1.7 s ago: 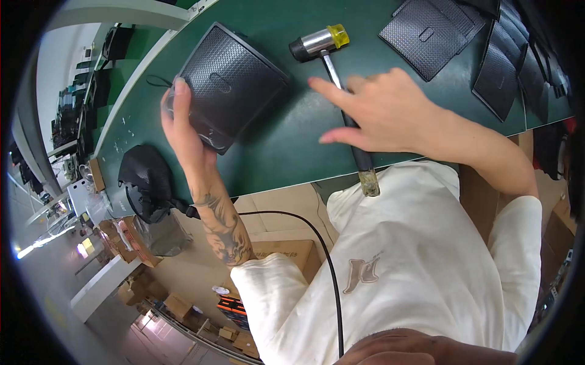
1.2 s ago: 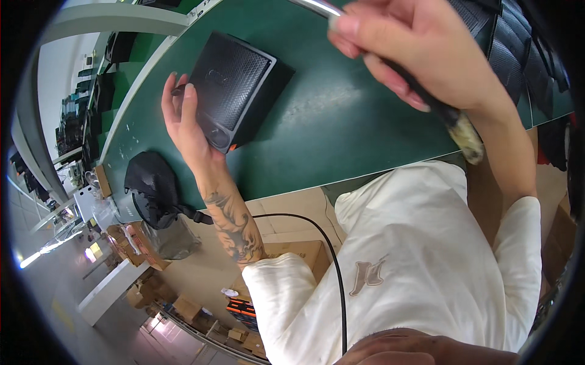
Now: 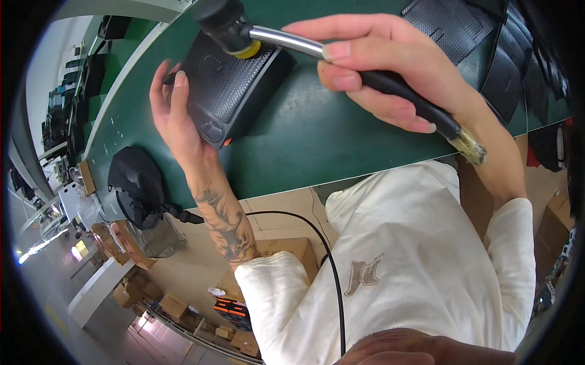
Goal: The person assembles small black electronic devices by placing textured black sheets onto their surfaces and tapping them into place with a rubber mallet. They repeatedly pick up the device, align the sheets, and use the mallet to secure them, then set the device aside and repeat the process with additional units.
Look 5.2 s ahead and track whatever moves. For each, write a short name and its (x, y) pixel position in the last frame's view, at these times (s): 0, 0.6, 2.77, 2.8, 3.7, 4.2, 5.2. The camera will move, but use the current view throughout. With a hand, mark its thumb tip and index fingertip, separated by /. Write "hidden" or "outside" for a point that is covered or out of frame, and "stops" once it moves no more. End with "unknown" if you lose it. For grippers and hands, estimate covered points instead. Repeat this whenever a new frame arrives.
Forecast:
rubber mallet with yellow and black head: (340, 60) (329, 86) (379, 117) (380, 119) (378, 132) (379, 135) (392, 126)
black portable speaker: (233, 89) (231, 89) (248, 69) (250, 67) (191, 63) outside hidden
left hand: (178, 76)/(168, 63) (179, 74)/(170, 59) (256, 72)/(217, 17) (276, 78)/(240, 16) (178, 73)/(140, 25) unknown
right hand: (335, 51)/(288, 45) (335, 92)/(280, 70) (396, 136)/(375, 99) (396, 137)/(376, 100) (407, 165)/(395, 145) (405, 172)/(390, 146) (419, 161)/(412, 135)

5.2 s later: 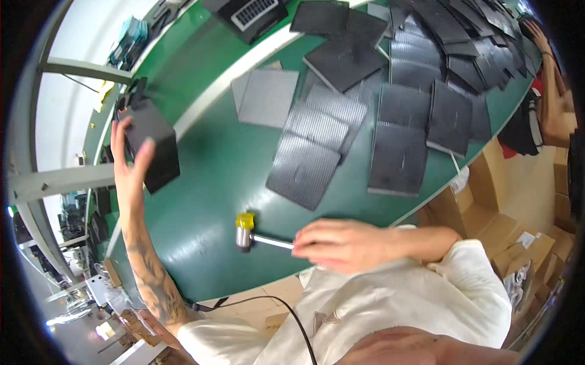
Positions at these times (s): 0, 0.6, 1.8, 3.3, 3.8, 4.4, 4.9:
black portable speaker: (151, 144) (193, 218) (183, 250) (192, 218) (201, 217) (196, 196) (181, 204)
black textured mesh sheet: (303, 171) (296, 176) (177, 244) (183, 227) (201, 217) (201, 193) (190, 202)
left hand: (149, 144)/(129, 118) (194, 228)/(168, 202) (152, 240)/(156, 214) (166, 214)/(171, 188) (169, 192)/(175, 174) (184, 205)/(171, 181) (180, 217)/(150, 190)
right hand: (318, 264)/(300, 254) (333, 176)/(268, 166) (194, 251)/(158, 231) (201, 244)/(176, 217) (211, 237)/(182, 217) (209, 202)/(207, 160) (218, 204)/(177, 195)

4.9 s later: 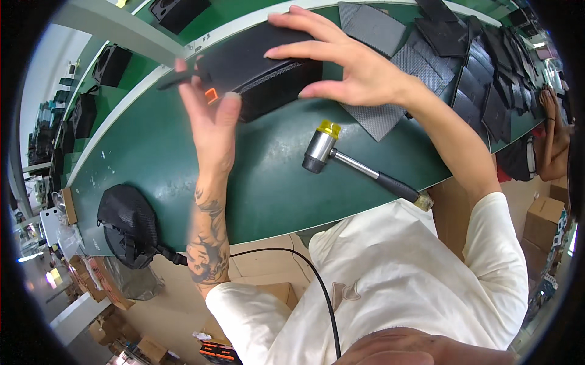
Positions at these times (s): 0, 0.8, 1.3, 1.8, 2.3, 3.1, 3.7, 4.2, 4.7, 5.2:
rubber mallet with yellow and black head: (366, 170) (366, 170) (366, 170) (366, 170) (377, 83) (311, 47) (290, 89) (344, 80) (326, 181) (342, 182)
black portable speaker: (258, 73) (251, 86) (258, 73) (231, 87) (234, 83) (237, 81) (238, 85) (240, 79) (235, 78) (272, 90)
black textured mesh sheet: (272, 75) (264, 91) (272, 85) (230, 72) (233, 69) (237, 69) (236, 76) (236, 66) (235, 67) hidden
left hand: (244, 91)/(192, 59) (233, 87)/(188, 63) (236, 82)/(194, 62) (187, 71)/(186, 70) (189, 68)/(184, 61) (193, 65)/(186, 58) (197, 64)/(188, 57) (193, 67)/(189, 61) (256, 100)/(227, 36) (209, 83)/(210, 37)
right hand: (303, 95)/(271, 54) (286, 67)/(280, 14) (284, 67)/(273, 31) (334, 153)/(330, 116) (342, 57)/(303, 42) (255, 23)/(263, 45) (241, 68)/(219, 67) (317, 57)/(294, 54) (326, 196)/(308, 174) (342, 85)/(283, 1)

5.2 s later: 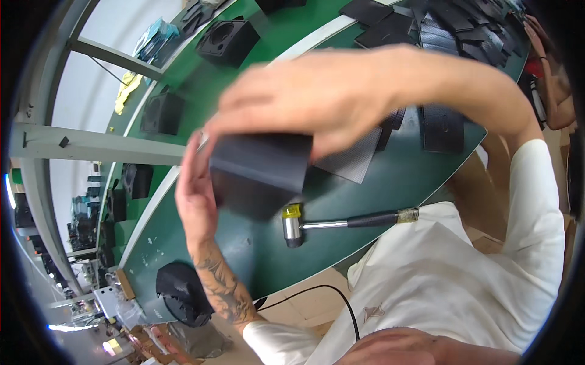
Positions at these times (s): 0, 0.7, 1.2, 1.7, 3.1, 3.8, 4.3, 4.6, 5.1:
black portable speaker: (261, 169) (308, 22) hidden hidden hidden hidden hidden hidden hidden
black portable speaker: (227, 42) (231, 48) (237, 167) (255, 181) (240, 208) (253, 178) (262, 170) stops
black textured mesh sheet: (350, 153) (350, 153) (350, 153) (350, 153) (237, 199) (247, 158) (252, 160) stops
left hand: (207, 190)/(200, 142) (227, 196)/(231, 188) (177, 184)/(198, 162) (223, 173)/(222, 153) (199, 190)/(208, 174) (199, 181)/(201, 158) (216, 170)/(218, 147) (214, 171)/(218, 149) (211, 156)/(230, 143)
right hand: (299, 156)/(219, 129) (228, 58)/(230, 19) (289, 156)/(203, 143) (248, 147)/(239, 116) (270, 205)/(206, 199) (267, 184)/(228, 154) (265, 183)/(233, 158) (261, 191)/(230, 164) (260, 192)/(231, 167)

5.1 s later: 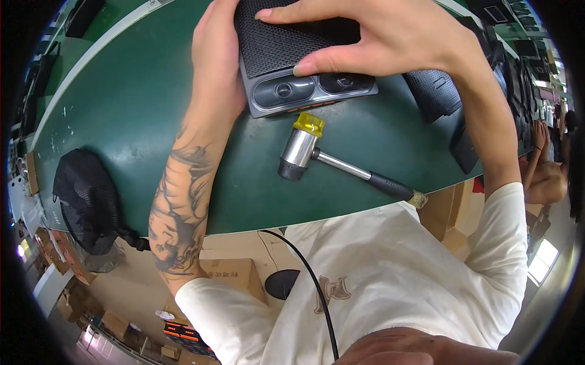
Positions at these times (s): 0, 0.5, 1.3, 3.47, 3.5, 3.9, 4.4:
rubber mallet with yellow and black head: (355, 171) (355, 171) (355, 171) (355, 171) (355, 171) (355, 171) (479, 28)
black portable speaker: (306, 55) (311, 69) (323, 14) (344, 29) (350, 29) (291, 15) (297, 16)
black textured mesh sheet: (297, 35) (301, 49) (328, 9) (364, 47) (367, 48) (294, 9) (295, 10)
left hand: outside outside (283, 25)/outside (322, 45)/outside (323, 43)/outside outside (238, 1)/outside
right hand: (312, 74)/(275, 13) (314, 70)/(280, 13) (350, 24)/outside (394, 52)/outside (395, 50)/outside (360, 158)/(346, 119) (469, 13)/outside

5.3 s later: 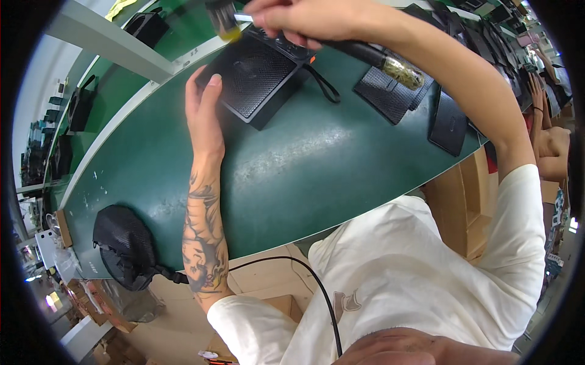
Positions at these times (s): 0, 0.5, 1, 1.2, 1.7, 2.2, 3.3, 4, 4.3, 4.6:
rubber mallet with yellow and black head: (315, 35) (277, 55) (281, 52) (309, 60) (319, 68) (358, 60) (375, 166) stops
black portable speaker: (259, 76) (255, 84) (252, 80) (258, 76) (261, 77) (258, 75) outside outside stops
black portable speaker: hidden hidden hidden hidden hidden hidden hidden (166, 34) (176, 28) (220, 108)
left hand: (213, 79)/(211, 66) (232, 85)/(211, 56) (228, 83)/(214, 58) (203, 77)/(214, 58) (213, 71)/(216, 55) (203, 77)/(205, 62) outside outside outside (240, 101)/(225, 49)
right hand: (257, 14)/(258, 29) (225, 46)/(220, 55) (225, 43)/(221, 45) (256, 33)/(236, 41) (301, 55)/(270, 41) (331, 46)/(306, 43) (366, 238)/(350, 227) (377, 250)/(353, 247) (369, 233)/(354, 230) (413, 235)/(401, 232)

